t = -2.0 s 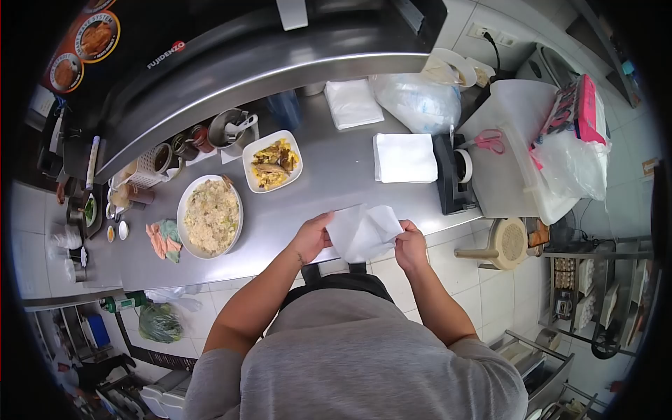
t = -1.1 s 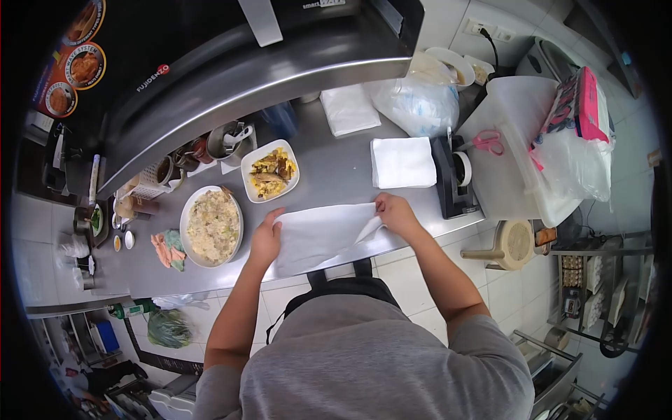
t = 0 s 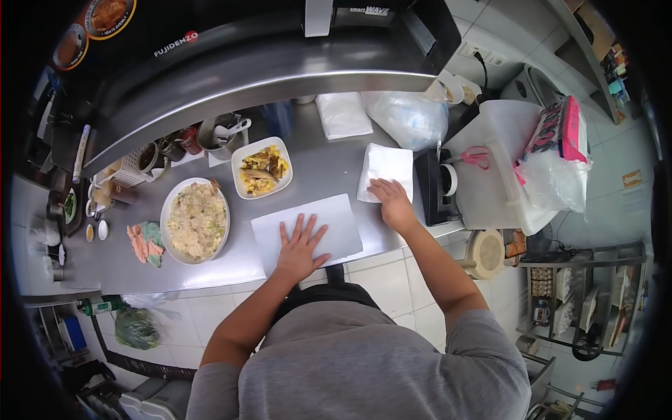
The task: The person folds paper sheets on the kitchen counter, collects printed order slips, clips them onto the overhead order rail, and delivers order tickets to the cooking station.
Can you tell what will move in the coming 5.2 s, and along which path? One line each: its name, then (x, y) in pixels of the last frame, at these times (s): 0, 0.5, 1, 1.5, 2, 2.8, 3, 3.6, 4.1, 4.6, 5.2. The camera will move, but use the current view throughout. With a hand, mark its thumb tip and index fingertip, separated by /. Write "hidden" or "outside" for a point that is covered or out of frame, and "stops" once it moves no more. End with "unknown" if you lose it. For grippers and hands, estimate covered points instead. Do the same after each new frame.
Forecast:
white paper sheet: hidden (389, 176) (353, 208) (338, 208) (331, 219) (337, 207) (343, 219) (345, 247) (313, 248) (310, 232) (306, 231)
left hand: (328, 256)/(325, 228) (328, 251)/(321, 227) (338, 246)/(328, 205) (327, 241)/(326, 205) (289, 218)/(297, 223) (305, 231)/(306, 216) (296, 216)/(306, 212) (317, 233)/(326, 217) (283, 231)/(288, 220) (256, 236)/(258, 232) (254, 240)/(252, 240)
right hand: (381, 203)/(372, 189) (382, 195)/(380, 193) (330, 217)/(327, 220) (324, 216)/(319, 220) (368, 198)/(359, 202) (356, 228)/(351, 216) (349, 244)/(348, 234) (341, 229)/(340, 215) (321, 229)/(324, 212) (350, 213)/(353, 197) (343, 213)/(352, 197)

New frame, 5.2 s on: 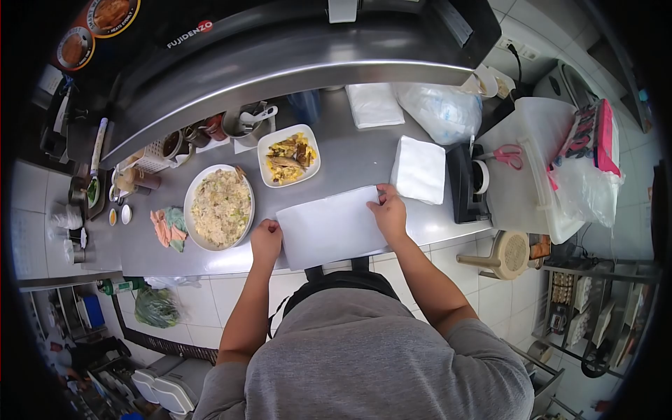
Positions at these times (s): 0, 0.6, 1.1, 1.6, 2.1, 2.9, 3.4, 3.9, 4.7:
white paper sheet: hidden hidden (416, 170) (422, 173) (357, 246) (337, 248) (324, 236) (317, 231) (229, 234)
square white bowl of eggplant: hidden hidden hidden hidden hidden (114, 272) (114, 272) (114, 272) (111, 246)
left hand: (278, 229)/(277, 228) (272, 234)/(266, 227) (297, 238)/(294, 230) (309, 236)/(308, 227) (348, 249)/(343, 204) (285, 231)/(287, 231) (278, 219)/(277, 220) (278, 223)/(267, 217) (134, 266)/(136, 257)
right hand: (371, 205)/(381, 190) (392, 177)/(406, 167) (399, 179)/(397, 178) (407, 195)/(408, 193) (349, 219)/(345, 222) (395, 206)/(390, 208) (374, 210)/(379, 194) (371, 200)/(379, 185) (230, 82)/(233, 74)

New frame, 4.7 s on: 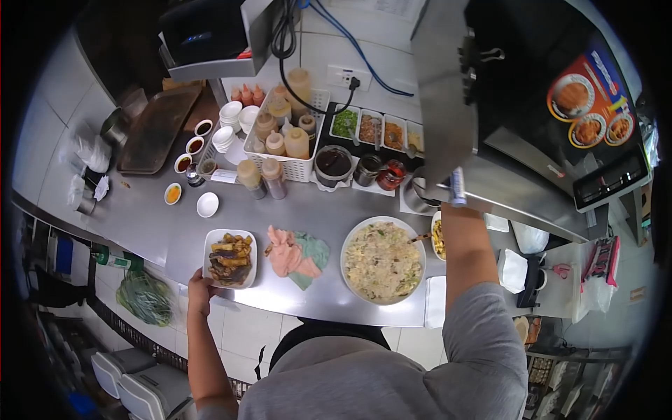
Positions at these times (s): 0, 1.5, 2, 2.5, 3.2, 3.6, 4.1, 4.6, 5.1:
square white bowl of eggplant: (230, 258) (320, 178) (313, 193) (363, 164) (371, 170) (301, 223) (128, 173) (147, 144) (148, 143)
left hand: (211, 281)/(210, 267) (300, 206)/(301, 191) (286, 218)/(289, 207) (333, 185)/(331, 173) (338, 190)/(337, 179) (276, 245)/(282, 227) (126, 195)/(129, 186) (147, 156)/(146, 155) unknown
right hand: (438, 150)/(442, 144) (430, 146)/(436, 143) (405, 161)/(408, 161) (438, 167)/(438, 164) (437, 164)/(437, 160) (409, 164)/(410, 166) (375, 184)/(393, 171) (330, 230)/(336, 220) (275, 199)/(281, 191)

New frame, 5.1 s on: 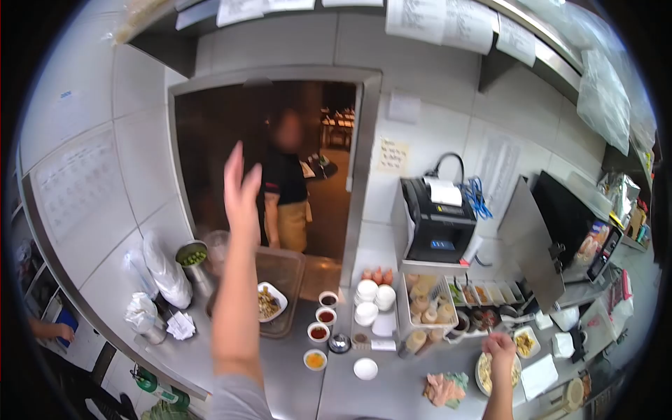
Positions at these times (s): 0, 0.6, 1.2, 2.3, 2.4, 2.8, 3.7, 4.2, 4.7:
printed order slip: (240, 10) (364, 343) outside outside outside (251, 383) (180, 327) stops
printed order slip: (443, 191) (443, 191) (443, 191) (443, 191) (443, 191) (443, 191) (443, 182) (460, 148) (391, 363)
printed order slip: hidden hidden hidden hidden hidden hidden hidden (455, 179) (391, 330)
left hand: (257, 172)/(239, 146) (347, 347)/(346, 347) outside outside outside (238, 394)/(244, 380) (233, 335)/(222, 317) (402, 298)/(407, 276) (362, 330)/(392, 325)
right hand: (491, 341)/(491, 336) (447, 416)/(443, 411) outside outside outside (299, 406)/(297, 404) (456, 174)/(478, 179) (472, 135)/(471, 139) (412, 355)/(407, 343)

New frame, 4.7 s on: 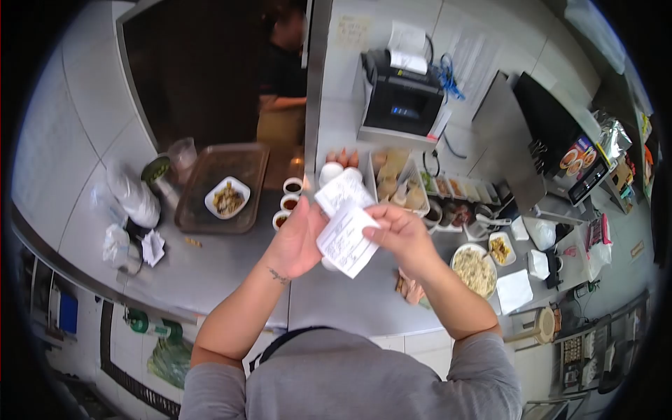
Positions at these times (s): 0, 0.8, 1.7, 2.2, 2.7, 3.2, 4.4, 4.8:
printed order slip: (349, 239) (222, 305) (276, 314) (290, 315) (254, 325) (224, 337) outside hidden
printed order slip: (342, 194) (195, 292) (255, 314) (241, 322) (224, 331) (188, 345) hidden hidden
printed order slip: (407, 40) (407, 40) outside outside hidden hidden hidden hidden
left hand: (306, 192)/(346, 191) (206, 319)/(196, 293) (277, 327)/(265, 312) (289, 331)/(283, 317) (251, 347)/(231, 326) (225, 365)/(188, 348) outside unknown
right hand: (369, 226)/(363, 211) (291, 247)/(300, 235) outside unknown

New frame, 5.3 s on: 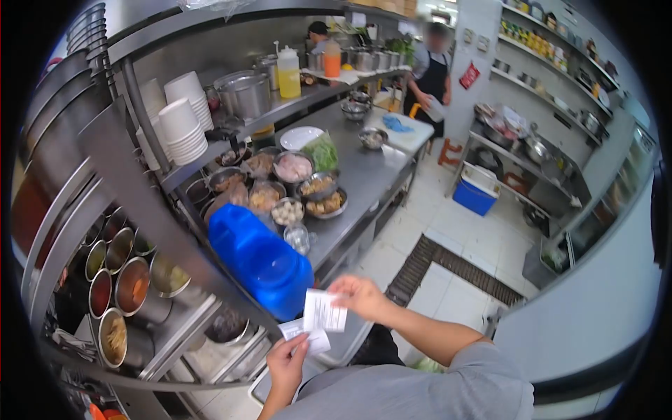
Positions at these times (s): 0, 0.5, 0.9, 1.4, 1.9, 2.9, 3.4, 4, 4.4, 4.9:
printed order slip: (326, 311) (368, 32) (354, 20) hidden hidden hidden hidden hidden hidden hidden
printed order slip: (304, 337) (354, 252) (360, 230) (318, 256) outside hidden hidden hidden hidden hidden
left hand: (306, 345)/(304, 338) (349, 248)/(354, 254) (355, 229)/(360, 235) (339, 268)/(316, 257) outside unknown
right hand: (334, 298)/(330, 284) (371, 39)/(372, 39) (359, 27)/(357, 28) (333, 245)/(322, 242) outside unknown

